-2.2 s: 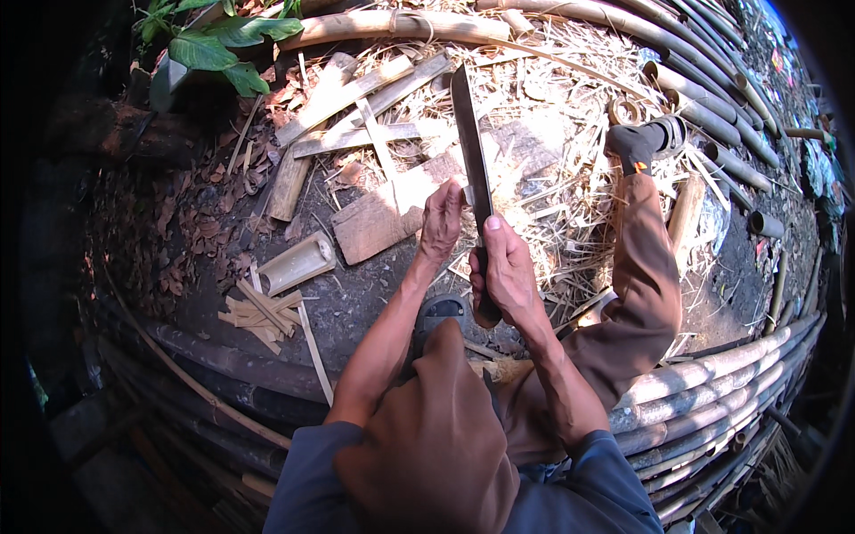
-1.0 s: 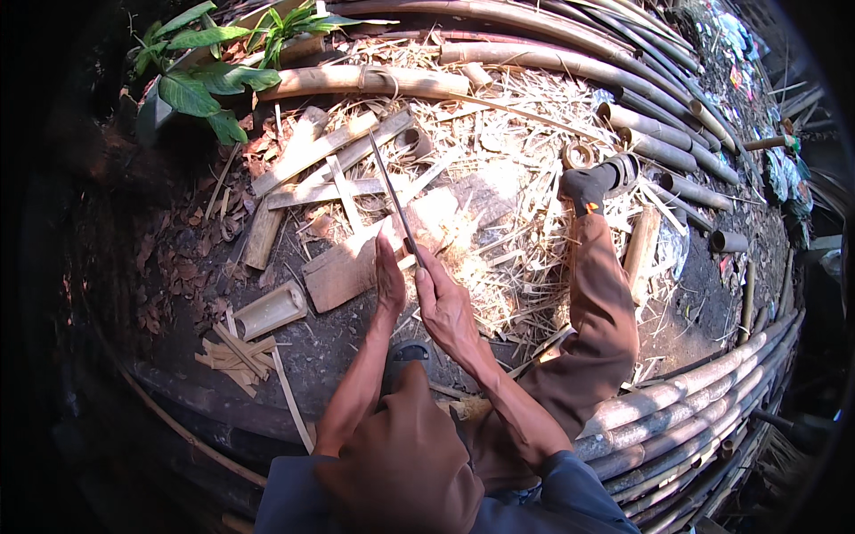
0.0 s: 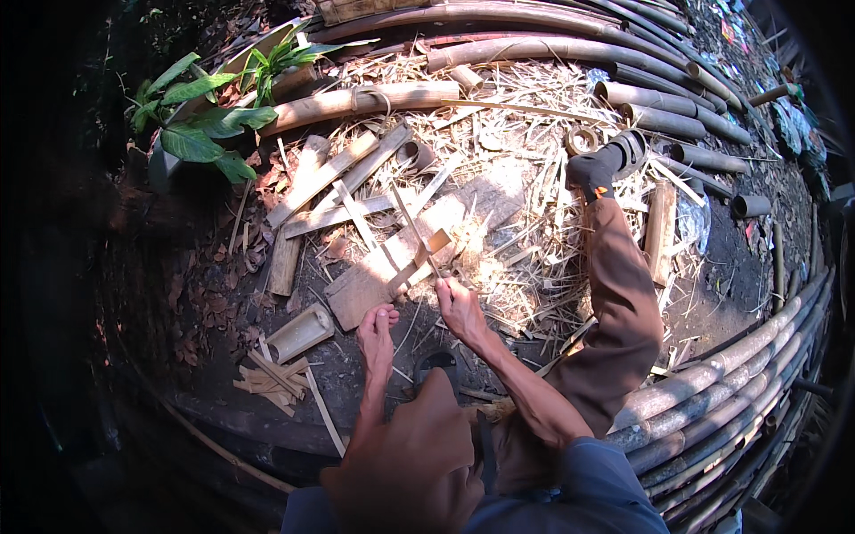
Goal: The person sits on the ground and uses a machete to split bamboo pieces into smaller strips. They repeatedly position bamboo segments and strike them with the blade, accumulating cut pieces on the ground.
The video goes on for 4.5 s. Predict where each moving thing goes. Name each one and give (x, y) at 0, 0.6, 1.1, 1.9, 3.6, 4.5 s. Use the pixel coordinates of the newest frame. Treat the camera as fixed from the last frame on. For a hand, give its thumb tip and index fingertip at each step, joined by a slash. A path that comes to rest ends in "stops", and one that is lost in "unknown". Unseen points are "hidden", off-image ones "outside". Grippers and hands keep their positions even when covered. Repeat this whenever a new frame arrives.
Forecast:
machete with dark handle: (422, 244) (413, 278) (391, 277) (386, 275) (453, 295) (445, 284)
short flat bamboo strip: (389, 300) (340, 312) (367, 262) (370, 275) (361, 298) (425, 291)
short flat bamboo strip: (419, 259) (408, 294) stops
left hand: (377, 312)/(387, 310) (328, 303)/(357, 309) (337, 250)/(353, 265) (347, 270)/(365, 282) (368, 301)/(369, 296) (391, 252)/(417, 255)
right hand: (431, 279)/(433, 284) (419, 301)/(425, 306) (411, 302)/(420, 311) (408, 305)/(414, 319) (534, 175)/(535, 170) (458, 307)/(461, 321)

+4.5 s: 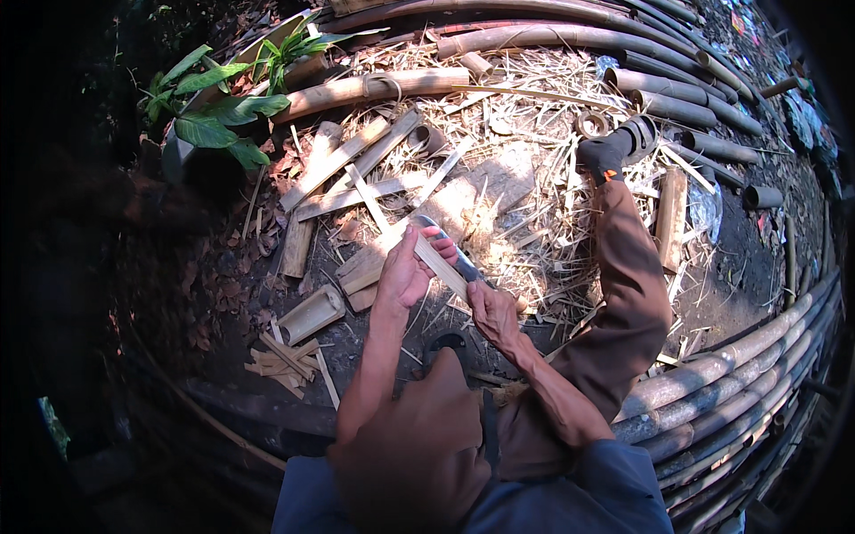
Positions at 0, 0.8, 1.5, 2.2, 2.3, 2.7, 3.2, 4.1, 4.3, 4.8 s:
machete with dark handle: (462, 263) (450, 258) (425, 269) (438, 263) (431, 261) (447, 263) (437, 268) (507, 210) (510, 212) (414, 266)
short flat bamboo strip: (441, 267) (395, 300) (373, 251) (392, 240) (392, 241) (384, 240) (397, 242) (438, 269) (448, 268) (406, 233)
left hand: (408, 227)/(435, 231) (395, 301)/(402, 288) (360, 257)/(371, 257) (375, 246)/(387, 249) (379, 245)/(388, 248) (363, 237)/(377, 236) (381, 236)/(391, 240) (384, 283)/(399, 289) (380, 294)/(399, 282) (360, 241)/(372, 240)
right hand: (473, 284)/(476, 299) (478, 305)/(487, 286) (450, 310)/(465, 310) (453, 301)/(466, 304) (455, 298)/(468, 302) (467, 296)/(474, 309) (463, 300)/(471, 308) (486, 252)/(488, 259) (495, 253)/(492, 259) (443, 312)/(450, 301)

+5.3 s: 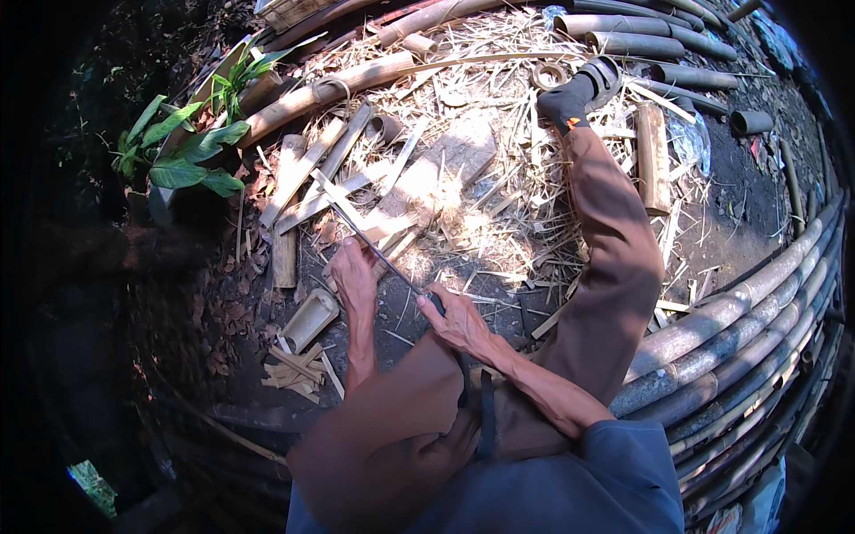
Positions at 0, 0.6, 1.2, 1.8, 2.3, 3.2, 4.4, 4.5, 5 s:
machete with dark handle: (393, 268) (420, 247) (417, 250) (433, 246) (418, 265) (433, 251) (416, 250) (431, 240) (418, 205)
short flat bamboo strip: (377, 235) (372, 234) (370, 232) (369, 239) (366, 304) (269, 359) (291, 363) stops
short flat bamboo strip: (394, 247) (394, 247) (394, 247) (394, 247) (394, 247) (394, 247) (349, 239) (356, 231) (373, 219)
left hand: (347, 243)/(363, 242) (338, 238)/(359, 238) (338, 235)/(354, 233) (329, 255)/(343, 247) (314, 314)/(337, 307) (271, 375)/(264, 372) (337, 250)/(341, 247) (339, 240)/(341, 238) (390, 219)/(382, 211)
right hand: (425, 298)/(433, 296) (428, 289)/(438, 291) (441, 285)/(451, 288) (455, 279)/(464, 284) (409, 292)/(415, 260) (442, 270)/(445, 249) (441, 277)/(458, 277) (448, 272)/(464, 274) (436, 263)/(435, 225)

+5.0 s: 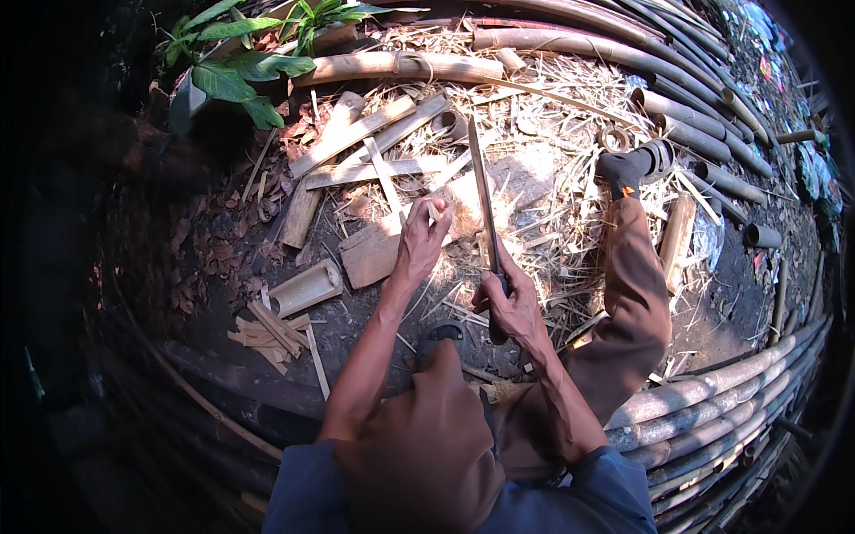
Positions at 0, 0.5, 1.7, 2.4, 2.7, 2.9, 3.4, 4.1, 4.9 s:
machete with dark handle: (486, 214) (467, 209) (448, 197) (468, 174) (446, 172) (462, 203) (435, 191) (435, 227) (441, 231)
short flat bamboo strip: (436, 211) (460, 224) (459, 226) (425, 228) (414, 240) (425, 254) (393, 245) (411, 226) (419, 247)
thin pale bamboo strip: hidden hidden hidden (458, 200) (453, 203) (457, 228) (457, 213) (433, 246) hidden
left hand: (446, 215)/(438, 205) (471, 229)/(462, 217) (467, 225)/(462, 213) (442, 270)/(414, 235) (417, 281)/(408, 259) (428, 281)/(424, 265) (407, 272)/(412, 267) (409, 220)/(406, 218) (369, 254)/(359, 226)
right hand: (487, 276)/(493, 238) (486, 242)/(472, 275) (469, 245)/(467, 217) (479, 242)/(476, 214) (468, 242)/(465, 212) (472, 249)/(481, 223) (459, 249)/(469, 227) (443, 268)/(461, 243) (450, 273)/(458, 267)

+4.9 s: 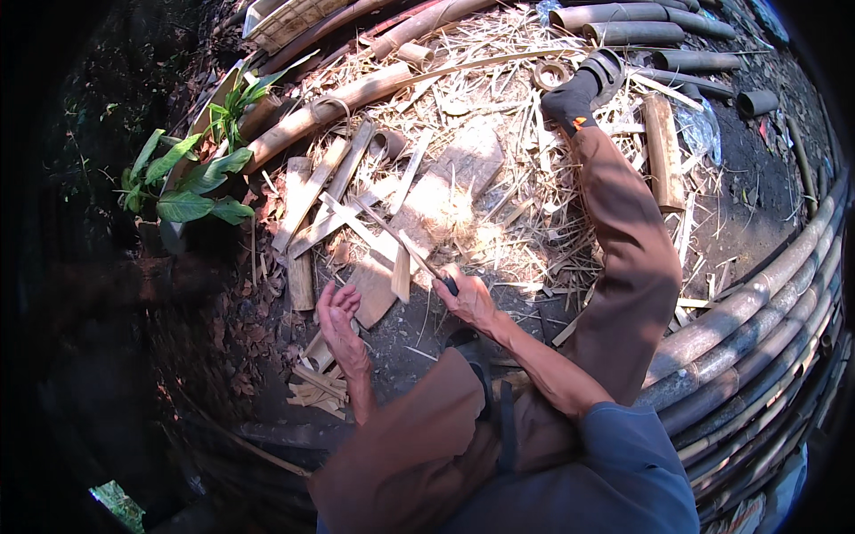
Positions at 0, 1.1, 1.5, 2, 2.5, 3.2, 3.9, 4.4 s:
machete with dark handle: (412, 250) (422, 251) (446, 270) (451, 269) (427, 268) (441, 264) (418, 286) (426, 277)
short flat bamboo strip: (401, 271) (393, 238) (335, 242) (363, 243) (386, 262) (392, 257) (376, 266) (382, 263)
thin pale bamboo strip: hidden (414, 267) (350, 246) (399, 304) stops
left hand: (335, 307)/(329, 281) (387, 237)/(381, 230) (297, 246)/(299, 235) (313, 259)/(322, 248) (352, 264)/(370, 269) (364, 264)/(376, 266) (349, 274)/(363, 272) (353, 272)/(367, 269)
right hand: (435, 285)/(443, 274) (443, 276)/(450, 277) (462, 302)/(475, 311) (469, 298)/(482, 300) (443, 311)/(458, 306) (464, 299)/(477, 301) (442, 315)/(456, 309) (446, 308)/(461, 305)

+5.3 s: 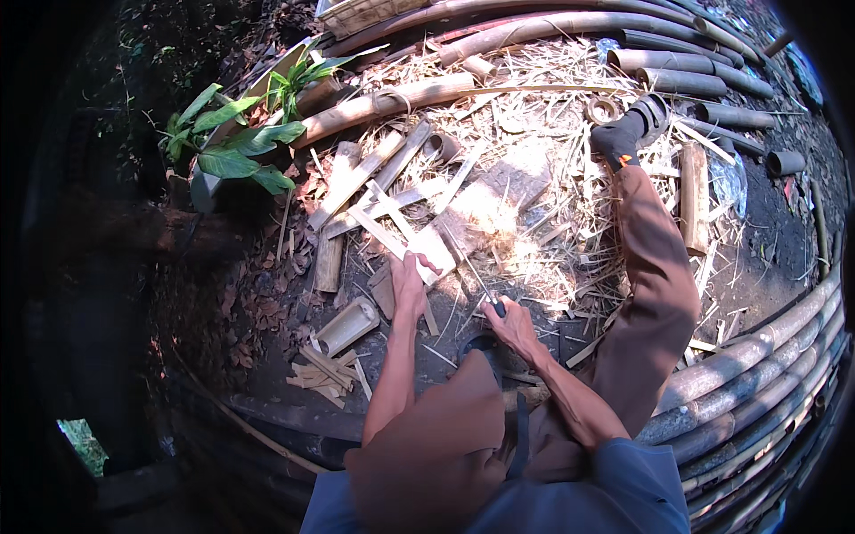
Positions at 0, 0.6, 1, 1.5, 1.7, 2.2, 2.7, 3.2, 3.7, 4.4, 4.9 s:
machete with dark handle: (472, 268) (425, 281) (422, 303) (506, 257) (506, 265) (493, 282) (468, 213) (465, 211) (459, 214) (447, 224) (446, 224)
short flat bamboo strip: (379, 234) (397, 262) (398, 272) (311, 353) (316, 359) stops
thin pale bamboo strip: (427, 314) (427, 314) (427, 314) (427, 314) (427, 314) (403, 285) (427, 252) (417, 226) (410, 229) (450, 238) (449, 237)
left hand: (414, 255)/(413, 249) (408, 313)/(412, 294) (411, 329)/(414, 309) (337, 370)/(316, 366) (370, 319)/(350, 313) (385, 259)/(385, 259) (441, 280)/(438, 275) (427, 233)/(424, 223) (411, 233)/(423, 214) (442, 231)/(456, 244) (443, 230)/(456, 242)
right hand: (481, 307)/(491, 310) (475, 274)/(485, 264) (484, 286)/(496, 283) (528, 300)/(535, 300) (528, 312)/(535, 314) (512, 331)/(524, 335) (478, 267)/(491, 260) (478, 266)/(489, 237) (474, 277)/(477, 236) (467, 248)/(467, 277) (469, 249)/(469, 277)

